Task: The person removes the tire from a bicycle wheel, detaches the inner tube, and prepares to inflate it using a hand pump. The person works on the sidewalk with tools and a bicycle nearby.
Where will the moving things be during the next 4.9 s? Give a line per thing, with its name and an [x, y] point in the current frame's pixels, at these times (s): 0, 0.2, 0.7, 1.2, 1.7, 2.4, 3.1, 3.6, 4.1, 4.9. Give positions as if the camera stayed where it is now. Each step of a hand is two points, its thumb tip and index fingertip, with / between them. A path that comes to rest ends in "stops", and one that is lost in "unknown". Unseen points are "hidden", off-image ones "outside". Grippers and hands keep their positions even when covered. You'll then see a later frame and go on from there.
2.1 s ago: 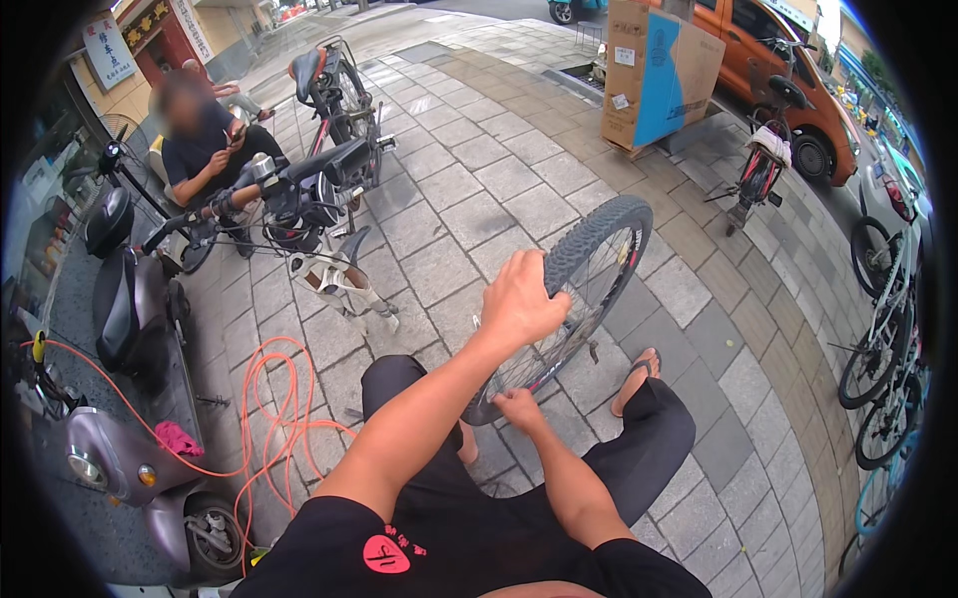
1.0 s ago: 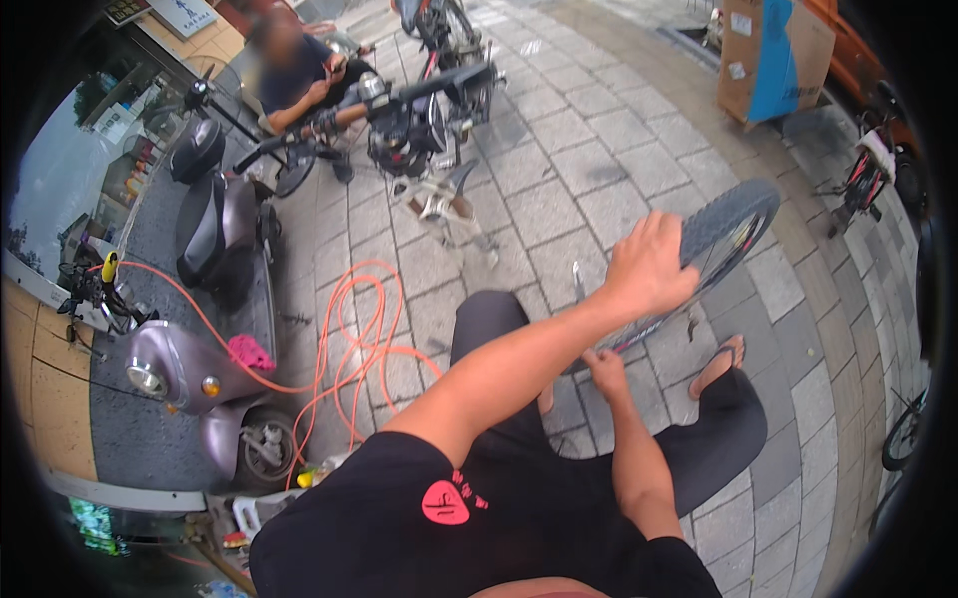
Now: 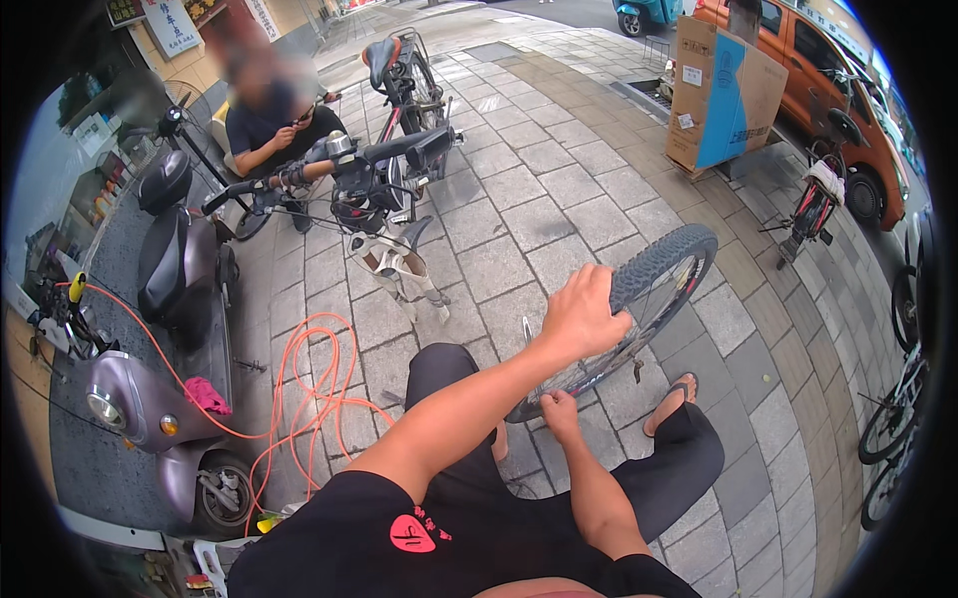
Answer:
bicycle wheel with black knobby tire: [617, 323] [620, 316] [603, 331] [615, 312] [605, 331] [598, 338] [605, 334] [614, 335] stops
left hand: [618, 311]/[606, 273] [622, 302]/[608, 264] [624, 276]/[615, 251] [627, 265]/[623, 249] [624, 286]/[604, 263] [631, 277]/[604, 263] [612, 253]/[594, 263] [613, 246]/[591, 250] [618, 243]/[593, 252] [641, 263]/[621, 265]
right hand: [543, 396]/[542, 399] [559, 397]/[558, 407] [562, 446]/[564, 445] [562, 450]/[562, 449] [556, 403]/[555, 403] [545, 375]/[537, 381] [530, 367]/[531, 361] [651, 336]/[632, 338] [723, 318]/[710, 325] [763, 451]/[770, 437]

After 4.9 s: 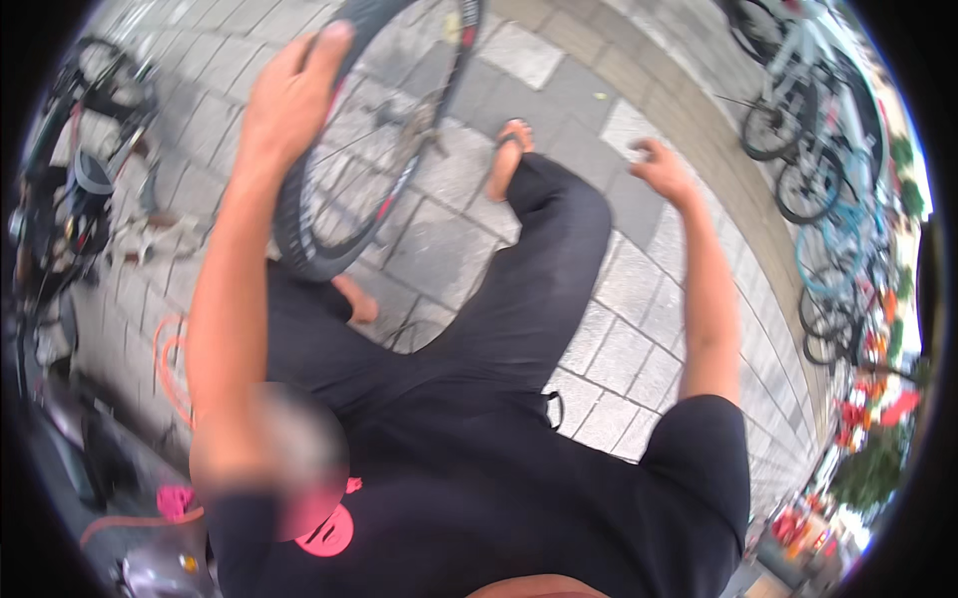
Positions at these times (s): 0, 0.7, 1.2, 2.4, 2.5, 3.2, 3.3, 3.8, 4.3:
bicycle wheel with black knobby tire: [383, 127] [407, 114] [355, 132] [353, 134] [350, 158] [367, 164] [368, 164] [370, 159] [389, 106]
left hand: [361, 22]/[348, 43] [373, 41]/[359, 60] [379, 62]/[359, 61] [371, 59]/[349, 75] [358, 57]/[339, 74] [350, 45]/[348, 50] [348, 46]/[346, 54] [349, 58]/[336, 87] [352, 86]/[327, 78]
right hand: [651, 182]/[652, 165] [597, 118]/[590, 96] [480, 128]/[478, 134] [375, 241]/[382, 237] [366, 241]/[373, 236] [356, 223]/[355, 222] [356, 223]/[356, 223] [355, 225]/[359, 225] [356, 229]/[360, 229]

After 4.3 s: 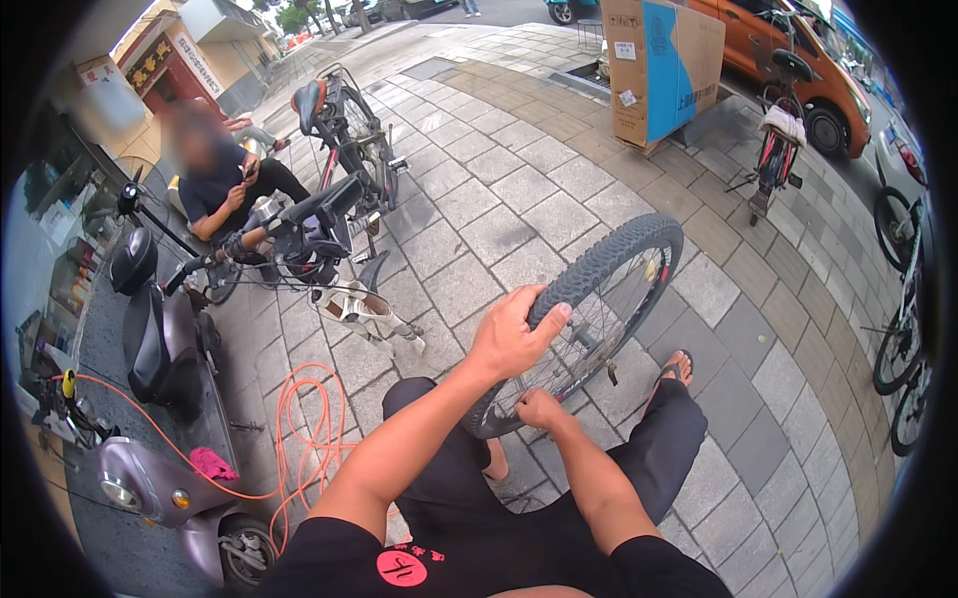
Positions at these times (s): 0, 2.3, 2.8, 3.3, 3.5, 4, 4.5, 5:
bicycle wheel with black knobby tire: [581, 321] [573, 327] [563, 324] [566, 322] [576, 323] [607, 319] [608, 317] [615, 320]
right hand: [518, 406]/[520, 407] [521, 411]/[521, 409] [526, 415]/[526, 416] [530, 414]/[529, 419] [531, 415]/[532, 421] [520, 397]/[521, 398] [514, 392]/[516, 387] [517, 390]/[517, 384]

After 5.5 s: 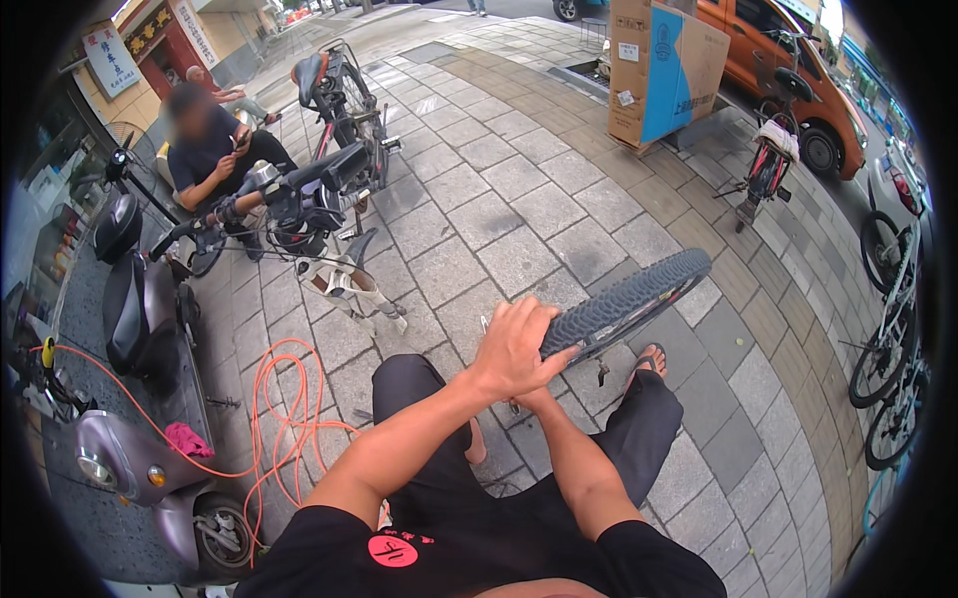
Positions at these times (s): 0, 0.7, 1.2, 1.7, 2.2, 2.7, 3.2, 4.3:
bicycle wheel with black knobby tire: [605, 314] [605, 313] [605, 311] [605, 311] [608, 313] [616, 324] [621, 330] [621, 322]
left hand: [570, 353]/[556, 314] [570, 349]/[555, 314] [570, 346]/[552, 314] [571, 347]/[550, 314] [577, 355]/[547, 330] [597, 356]/[572, 337] [605, 360]/[583, 339] [611, 349]/[587, 325]
right hand: [501, 373]/[500, 361] [498, 373]/[496, 364] [498, 370]/[496, 361] [499, 371]/[499, 376] [499, 372]/[498, 377] [505, 375]/[504, 380] [514, 375]/[511, 380] [512, 379]/[510, 386]

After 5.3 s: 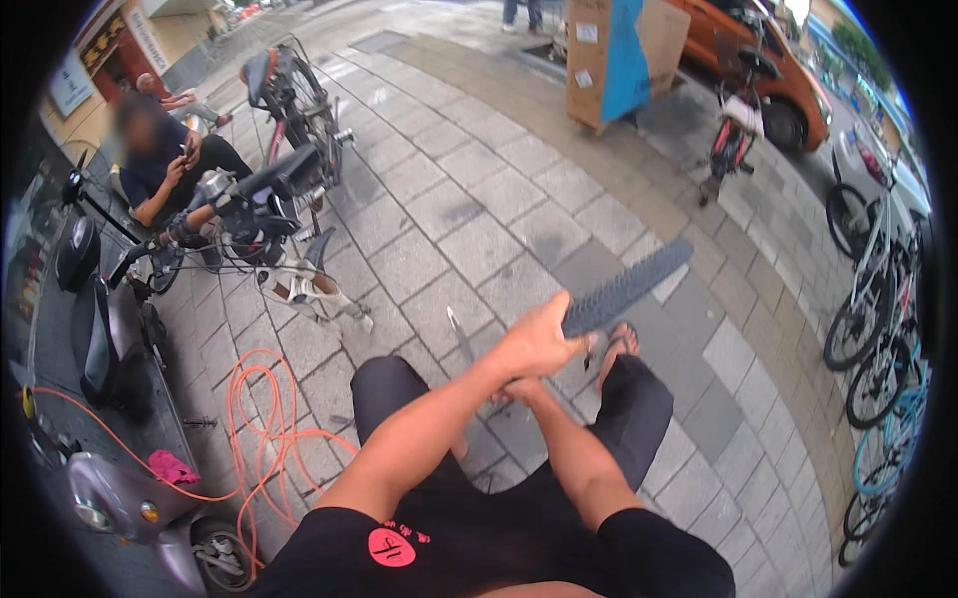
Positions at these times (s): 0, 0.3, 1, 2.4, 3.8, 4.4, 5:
bicycle wheel with black knobby tire: [593, 311] [549, 317] [577, 302] [591, 308] [601, 317] [562, 316] [545, 317]
left hand: [590, 334]/[563, 307] [584, 329]/[563, 305] [583, 331]/[563, 302] [593, 332]/[580, 312] [598, 332]/[583, 316] [564, 294]/[564, 308] [554, 265]/[556, 281]

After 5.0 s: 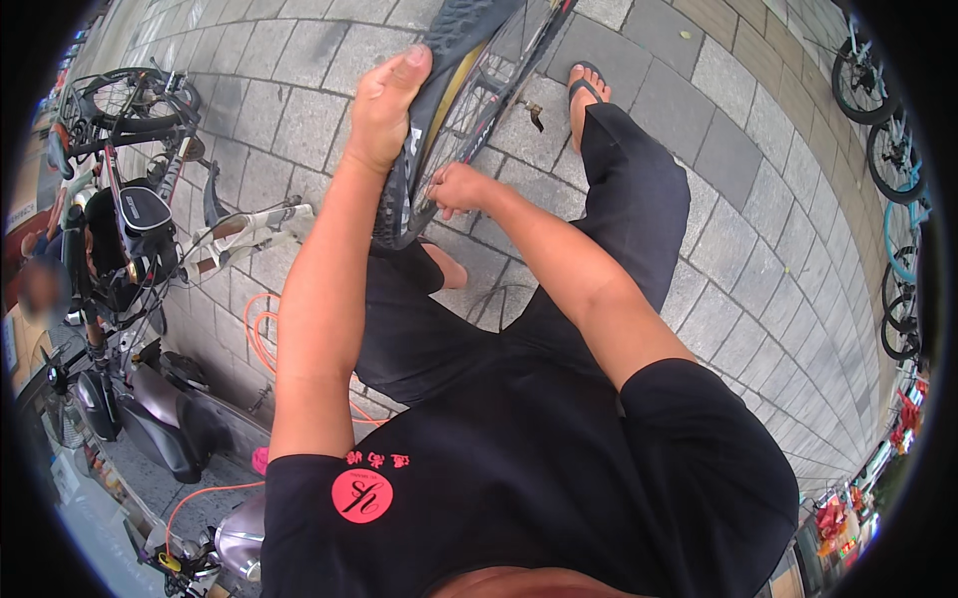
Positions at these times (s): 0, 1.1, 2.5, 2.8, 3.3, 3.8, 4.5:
bicycle wheel with black knobby tire: [467, 108] [470, 92] [452, 118] [443, 132] [446, 127] [468, 93] [453, 155]
left hand: [418, 51]/[442, 66] [396, 79]/[410, 101] [398, 88]/[425, 101] [394, 76]/[430, 89] [400, 69]/[435, 86] [451, 61]/[462, 72] [489, 119]/[449, 103]
right hand: [427, 195]/[431, 198] [425, 200]/[429, 206] [424, 197]/[434, 207] [424, 198]/[433, 207] [426, 199]/[435, 207] [466, 192]/[473, 199] [372, 47]/[367, 27]

